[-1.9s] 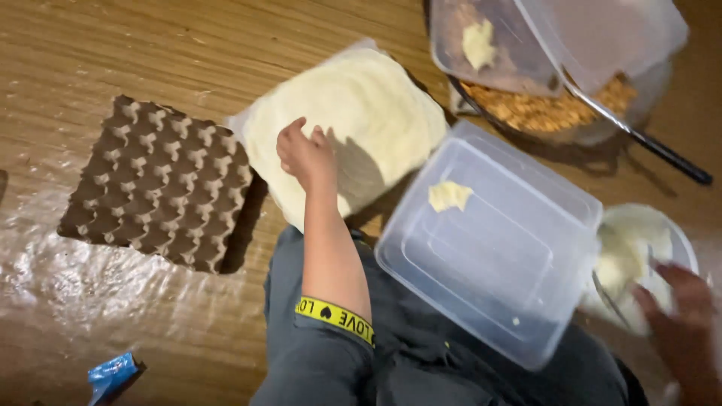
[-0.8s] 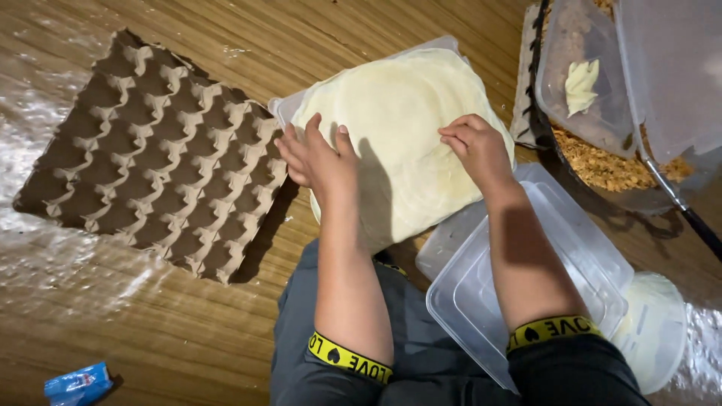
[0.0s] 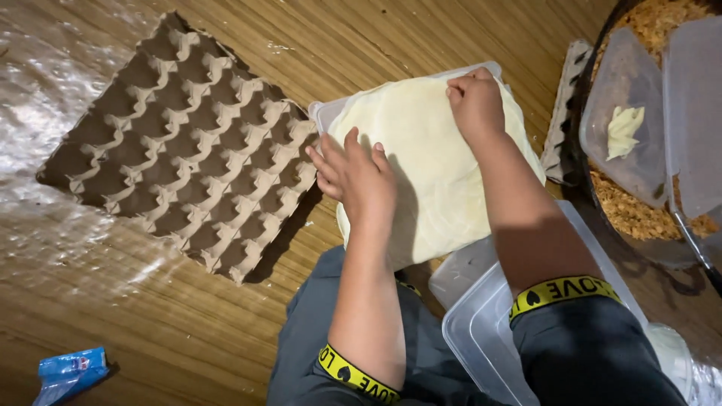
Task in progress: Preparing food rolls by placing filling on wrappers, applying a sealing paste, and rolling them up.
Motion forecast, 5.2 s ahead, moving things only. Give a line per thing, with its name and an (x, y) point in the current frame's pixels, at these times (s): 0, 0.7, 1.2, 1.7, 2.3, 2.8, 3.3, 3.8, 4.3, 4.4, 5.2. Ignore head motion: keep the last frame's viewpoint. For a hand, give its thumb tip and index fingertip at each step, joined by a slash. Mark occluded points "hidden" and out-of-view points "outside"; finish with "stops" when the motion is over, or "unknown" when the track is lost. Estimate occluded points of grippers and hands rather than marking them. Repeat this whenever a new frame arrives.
thin round pale wrapper: (434, 130) (437, 155) (444, 153) (470, 148) (461, 140) (474, 140) (490, 141) (489, 144) (513, 177) (525, 188) outside
left hand: (370, 149)/(355, 131) (409, 169)/(360, 142) (425, 172)/(389, 140) (470, 186)/(442, 151) (415, 157)/(409, 128) (444, 148)/(441, 143) (472, 158)/(465, 142) (467, 164)/(472, 154) (545, 205)/(545, 200) (566, 218)/(566, 211) outside
right hand: (452, 88)/(450, 84) (395, 142)/(383, 129) (409, 134)/(407, 121) (447, 119)/(448, 112) (447, 117)/(454, 113) (457, 123)/(455, 113) (482, 119)/(459, 106) (482, 123)/(481, 113) (561, 180)/(550, 163) (590, 205)/(573, 185) outside

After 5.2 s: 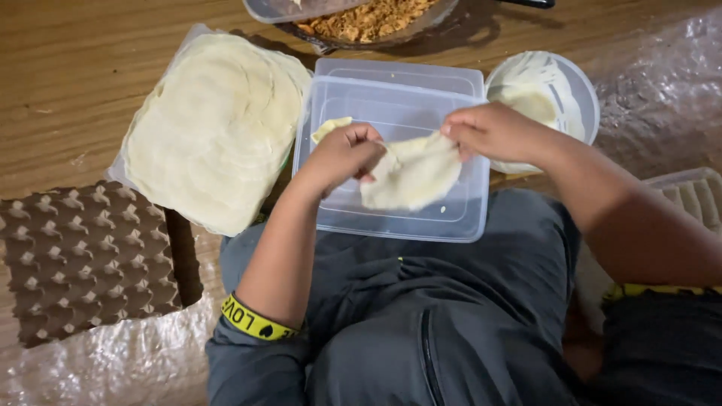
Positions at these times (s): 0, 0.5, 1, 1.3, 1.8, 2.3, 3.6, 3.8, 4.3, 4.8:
thin round pale wrapper: (412, 173) (410, 142) stops
portion of orange shredded filling: hidden hidden hidden hidden outside outside (423, 148) (415, 153) (409, 148) (409, 148)
left hand: (379, 148)/(383, 150) (402, 182)/(404, 173) (401, 184)/(397, 166) (367, 109)/(367, 93) (340, 86)/(345, 79) (337, 84)/(342, 78) (400, 158)/(396, 145) (407, 156)/(403, 132) (394, 134)/(393, 132) (387, 130)/(387, 125)
right hand: (446, 132)/(447, 145) (452, 166)/(455, 165) (454, 182)/(449, 174) (451, 48)/(448, 32) outside outside (439, 132)/(438, 124) (421, 145)/(421, 136) (444, 62)/(450, 61) (493, 9)/(494, 15)

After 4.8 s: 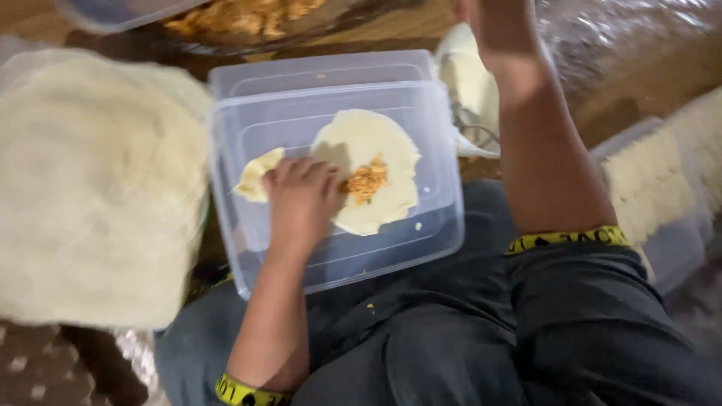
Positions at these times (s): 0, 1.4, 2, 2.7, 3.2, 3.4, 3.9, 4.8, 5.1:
metal spoon: hidden (486, 138) (483, 121) (480, 161) (474, 140) (494, 123) (489, 135) stops
left hand: (336, 180)/(335, 173) (327, 168)/(327, 167) (325, 189)/(325, 181) (325, 190)/(323, 184) (354, 248)/(349, 236) (357, 245)/(350, 242) (357, 226)/(352, 223) (339, 210)/(336, 199) (324, 226)/(319, 233)
right hand: outside/(445, 0) (519, 159)/(517, 151) (512, 147)/(508, 143) (519, 186)/(511, 170) (504, 157)/(499, 156) (513, 134)/(510, 127) (401, 217)/(402, 213) (361, 218)/(355, 200) (370, 222)/(351, 217)

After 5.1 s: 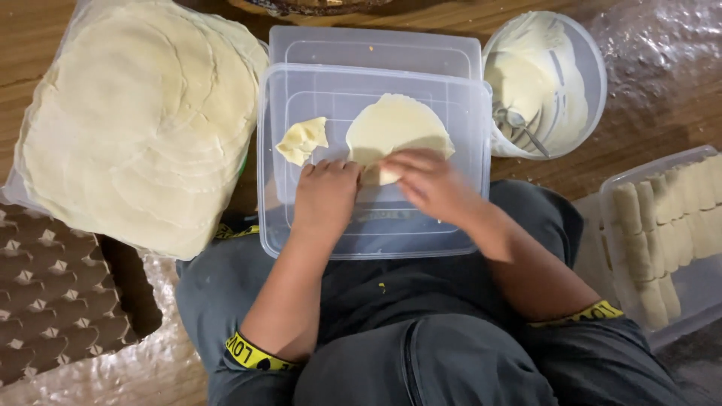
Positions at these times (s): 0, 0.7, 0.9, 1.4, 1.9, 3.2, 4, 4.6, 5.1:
thin round pale wrapper: (398, 138) (399, 139) (398, 138) (398, 135) (398, 119) (407, 105) (486, 194) (689, 262) hidden
left hand: (353, 177)/(347, 183) (398, 197)/(400, 177) (396, 198)/(402, 171) (396, 175)/(391, 161) (389, 145)/(385, 130) (407, 121)/(407, 85) (469, 200)/(523, 171) (498, 260)/(476, 219) (409, 219)/(416, 197)
right hand: (398, 178)/(381, 169) (423, 179)/(420, 177) (418, 179)/(416, 176) (418, 178)/(420, 155) (426, 134)/(425, 125) (422, 114)/(418, 91) (512, 271)/(552, 187) (718, 282)/outside (686, 305)/(678, 303)

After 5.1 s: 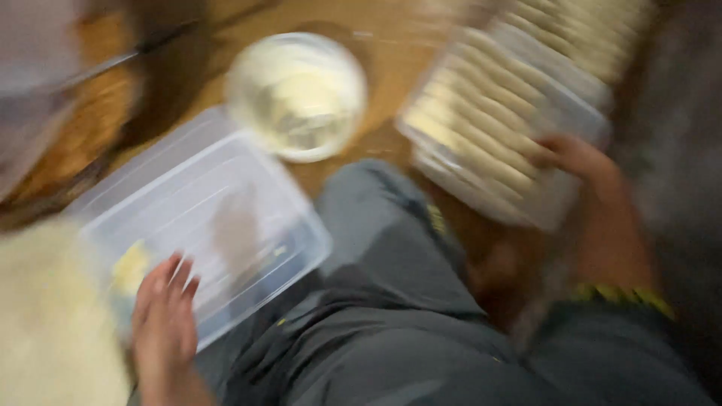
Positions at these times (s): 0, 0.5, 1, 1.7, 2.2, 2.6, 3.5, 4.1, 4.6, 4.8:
thin round pale wrapper: hidden hidden hidden (13, 318) (13, 318) outside outside outside outside (121, 353)
left hand: (163, 285)/(166, 265) outside (1, 401)/outside outside outside outside outside outside outside outside
right hand: (532, 160)/(531, 161) outside outside outside outside outside outside outside outside (15, 385)/(24, 376)

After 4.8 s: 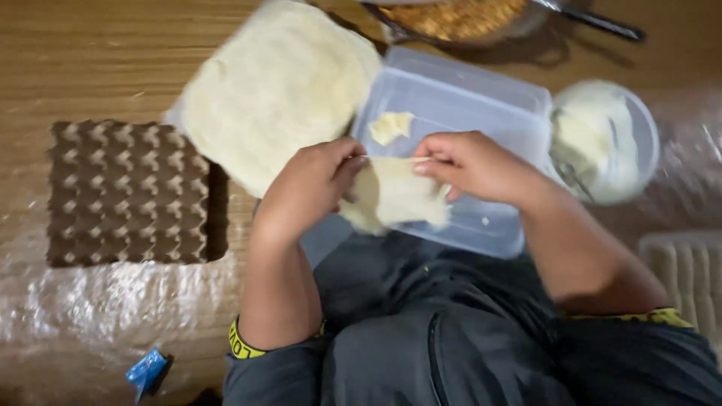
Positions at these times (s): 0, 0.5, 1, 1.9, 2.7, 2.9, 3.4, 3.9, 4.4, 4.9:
thin round pale wrapper: (395, 194) (489, 116) (464, 162) stops
metal spoon: (573, 177) (573, 177) (573, 177) (573, 177) (573, 177) (573, 177) (572, 161) (602, 168) (557, 154) (557, 136)
portion of orange shredded filling: hidden hidden hidden outside (461, 168) (472, 170) stops
left hand: (360, 160)/(364, 160) (486, 153)/(481, 154) (467, 168)/(468, 146) (401, 79)/(404, 73) (451, 149)/(453, 140) (464, 160)/(463, 153) (466, 150)/(465, 143) (463, 126)/(464, 122) (457, 117)/(457, 115) (450, 121)/(450, 117)
right hand: (421, 167)/(415, 164) (530, 161)/(527, 156) (502, 177)/(499, 166) outside (473, 158)/(472, 144) (471, 173)/(476, 147) (586, 139)/(585, 137) (614, 179)/(613, 183) (568, 156)/(565, 155) (579, 143)/(576, 138)

